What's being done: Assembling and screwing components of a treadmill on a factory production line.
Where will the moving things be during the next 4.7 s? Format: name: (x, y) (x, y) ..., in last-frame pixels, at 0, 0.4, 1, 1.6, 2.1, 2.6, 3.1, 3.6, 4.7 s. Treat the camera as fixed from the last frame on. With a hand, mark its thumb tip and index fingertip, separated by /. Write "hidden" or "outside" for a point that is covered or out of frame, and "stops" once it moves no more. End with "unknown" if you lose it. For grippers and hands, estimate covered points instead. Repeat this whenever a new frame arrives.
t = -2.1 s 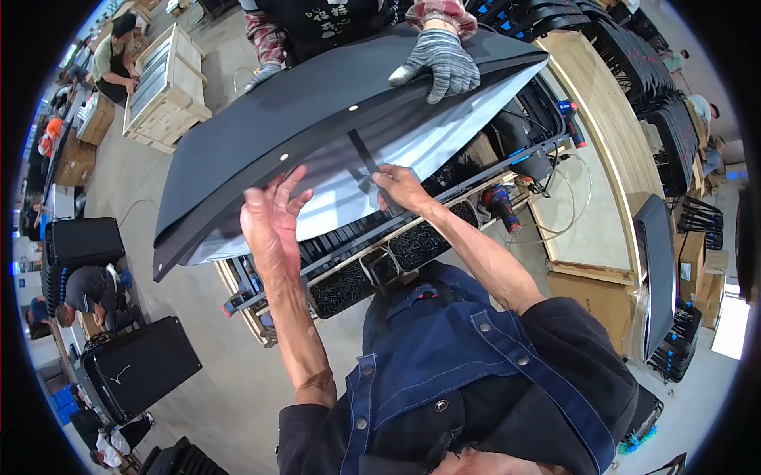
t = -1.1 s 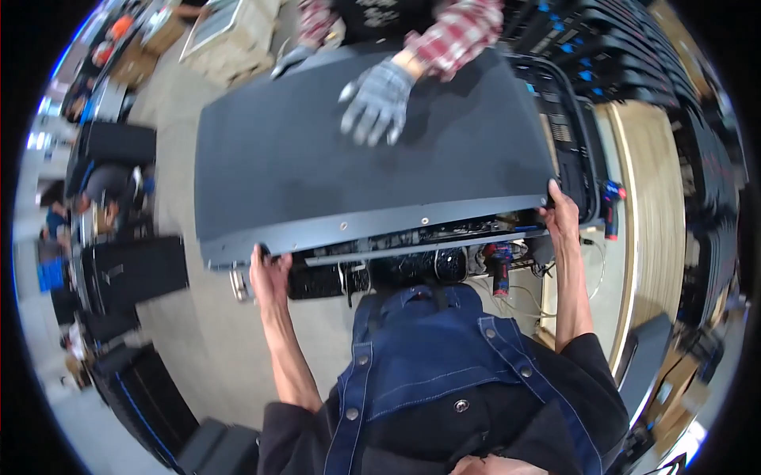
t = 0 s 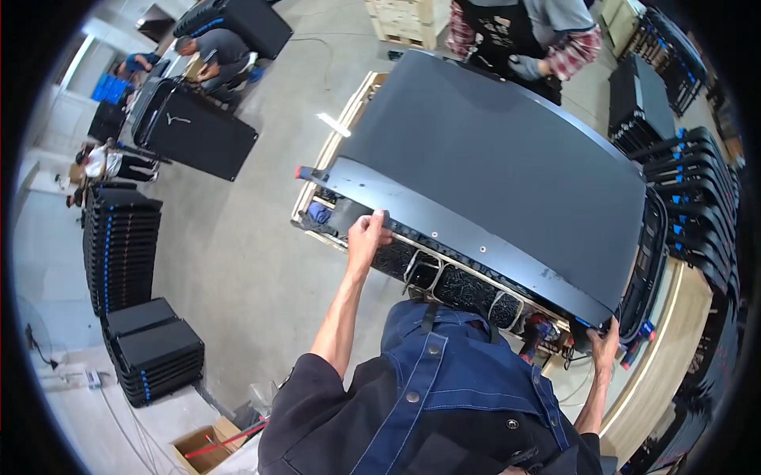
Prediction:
black pneumatic screwdriver: hidden hidden (597, 348) (597, 348) (597, 356) (603, 386) (520, 303) (506, 337) (525, 367)
left hand: (379, 210)/(383, 224) (352, 194)/(371, 195) (347, 187)/(363, 183) (397, 210)/(405, 231) (432, 314)/(424, 315) (572, 409)/(579, 374) (515, 350)/(514, 299) (402, 274)/(399, 269) (388, 258)/(389, 255)
right hand: (592, 331)/(609, 312) (592, 326)/(606, 321) (586, 321)/(601, 315) (566, 363)/(562, 366) (588, 354)/(591, 360) (617, 398)/(621, 386) (569, 312)/(565, 276) (543, 335)/(553, 321) (539, 368)/(557, 359)

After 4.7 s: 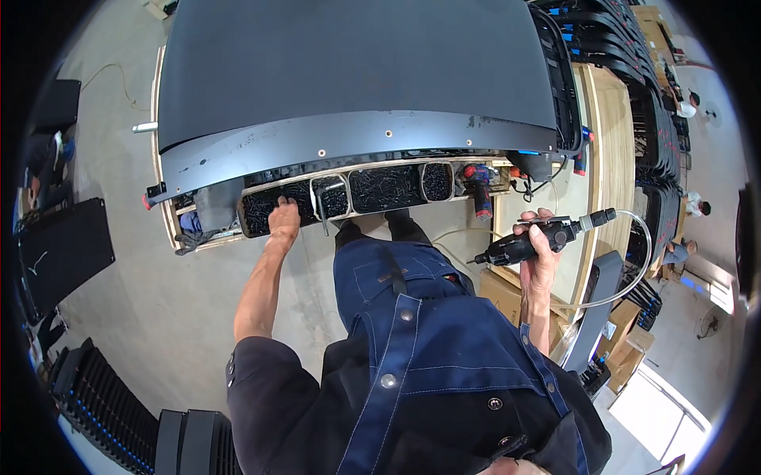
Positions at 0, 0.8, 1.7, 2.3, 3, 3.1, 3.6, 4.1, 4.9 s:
black pneumatic screwdriver: (533, 241) (573, 194) (549, 168) (541, 138) (437, 126) (441, 86) (450, 109) (448, 117) (448, 117)
L-shaped metal socket wrench: (323, 208) (323, 208) (323, 208) (323, 208) hidden hidden hidden (331, 191) (362, 261)
black bolt: hidden hidden (483, 195) (413, 138) hidden hidden hidden (389, 134) (389, 134)
left hand: (291, 209)/(290, 206) (382, 187)/(383, 182) (470, 199)/(470, 190) (399, 136)/(416, 140) (300, 149)/(312, 155) (302, 146)/(312, 152) (316, 175)/(311, 175) (330, 204)/(320, 190) (363, 205)/(369, 212)
right hand: (536, 229)/(541, 209) (564, 195)/(567, 169) (546, 142)/(538, 129) (492, 126)/(513, 94) (386, 141)/(392, 114) (391, 118)/(395, 84) (408, 127)/(426, 81) (359, 193)/(357, 190) (372, 222)/(364, 205)

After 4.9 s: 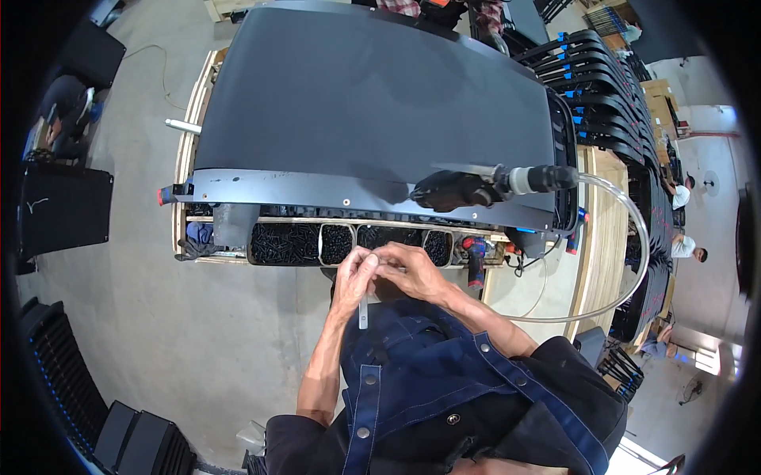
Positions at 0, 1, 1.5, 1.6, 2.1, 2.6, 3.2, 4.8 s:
black pneumatic screwdriver: (466, 189) (468, 177) (464, 178) (462, 179) (462, 178) (488, 179) (590, 309) (549, 251)
L-shaped metal socket wrench: (363, 306) (391, 238) (400, 236) (400, 237) (369, 222) (289, 244) stops
left hand: (372, 256)/(374, 264) (401, 192)/(401, 188) (400, 191)/(397, 186) (399, 191)/(397, 188) (376, 223)/(373, 217) (337, 234)/(324, 221) (377, 199)/(380, 197) (379, 279)/(372, 283)
right hand: (378, 273)/(373, 257) (433, 200)/(437, 154) (431, 200)/(438, 168) (430, 199)/(438, 166) (425, 176)/(444, 144) (477, 160)/(493, 140) (583, 297)/(586, 304) (507, 250)/(507, 248)

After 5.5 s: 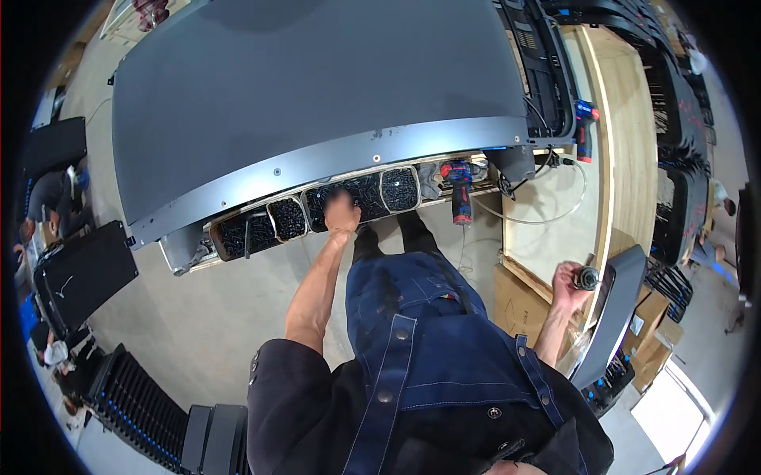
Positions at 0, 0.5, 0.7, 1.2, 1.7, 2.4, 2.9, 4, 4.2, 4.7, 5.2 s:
orange pneumatic screwdriver: (584, 279) (570, 277) (579, 280) (552, 269) (537, 276) (531, 273) (531, 269) (561, 218) (583, 205) (627, 178) (607, 135)
handful of small black screws: hidden (337, 206) (341, 203) (338, 204) (338, 205) (338, 207) (338, 207) (431, 228) (459, 214) (512, 171) hidden
left hand: (356, 209)/(346, 200) (341, 208)/(343, 197) (348, 208)/(341, 196) (347, 200)/(346, 193) (363, 201)/(352, 193) (342, 208)/(346, 196) (340, 194)/(345, 196) (428, 213)/(438, 209) (452, 196)/(462, 196) (516, 148)/(522, 152) (510, 138)/(523, 149)
right hand: (600, 278)/(586, 263) (598, 264)/(586, 258) (610, 270)/(598, 258) (577, 251)/(567, 242) (563, 257)/(554, 249) (549, 253)/(541, 247) (547, 250)/(538, 240) (575, 206)/(578, 180) (590, 196)/(594, 172) (617, 163)/(633, 149) (579, 116)/(595, 100)

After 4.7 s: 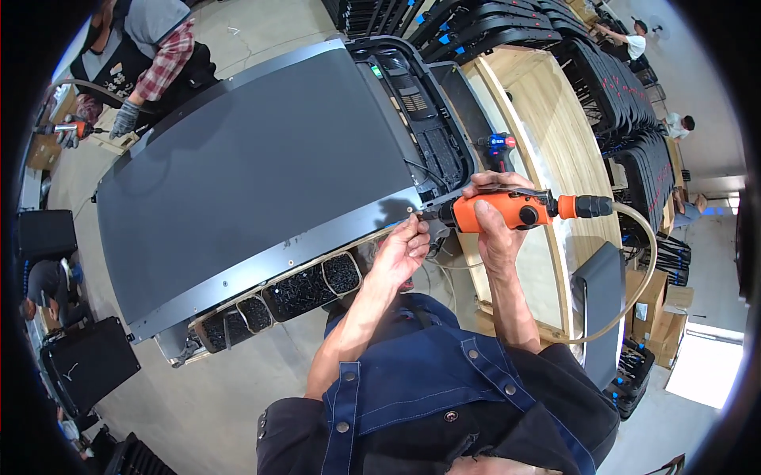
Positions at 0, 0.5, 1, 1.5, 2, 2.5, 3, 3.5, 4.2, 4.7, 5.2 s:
orange pneumatic screwdriver: (502, 211) (471, 179) (439, 138) (458, 148) (445, 151) (489, 193) (440, 237) (403, 257) (280, 252) (282, 249) (275, 286)
handful of small black screws: (415, 237) hidden hidden hidden hidden (340, 283) (353, 298) (333, 297) (318, 292) (307, 319) (275, 324)
left hand: (413, 216)/(420, 218) (411, 207)/(424, 213) (452, 151)/(438, 124) (472, 154)/(458, 133) (461, 160)/(448, 141) (322, 266)/(344, 263) (339, 288)/(349, 284) (316, 281)/(327, 279) (305, 273)/(319, 268) (297, 306)/(308, 303) (258, 309)/(269, 310)
right hand: (482, 203)/(505, 178) (436, 175)/(451, 150) (400, 181)/(404, 149) (410, 182)/(422, 151) (404, 187)/(409, 158) (467, 192)/(476, 162) (436, 232)/(434, 200) (387, 257)/(398, 218) (258, 272)/(247, 247) (264, 266)/(254, 239) (266, 294)/(256, 250)

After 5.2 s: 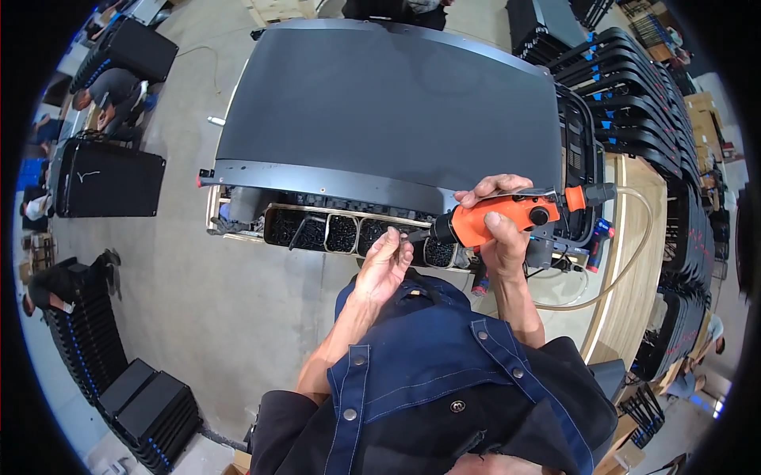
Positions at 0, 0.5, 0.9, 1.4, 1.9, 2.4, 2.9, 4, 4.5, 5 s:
orange pneumatic screwdriver: (502, 217) (449, 203) (341, 174) (320, 169) (326, 163) (320, 167) (262, 169) (184, 159) (470, 309) (556, 280)
handful of small black screws: (396, 252) (364, 233) (343, 234) (318, 236) (295, 238) (278, 230) (245, 213) hidden hidden hidden
left hand: (389, 230)/(397, 237) (357, 211)/(365, 216) (324, 188)/(345, 196) (316, 238)/(326, 229) (299, 228)/(312, 227) (271, 227)/(281, 222) (241, 211)/(250, 207) (255, 213)/(268, 222) (322, 215)/(333, 224) (339, 170)/(350, 175)
right hand: (491, 219)/(503, 182) (432, 199)/(452, 169) (312, 180)/(326, 147) (299, 180)/(299, 153) (311, 172)/(325, 134) (311, 165)/(323, 135) (253, 160)/(274, 134) (177, 174)/(178, 142) (473, 291)/(480, 298) (548, 276)/(557, 275)

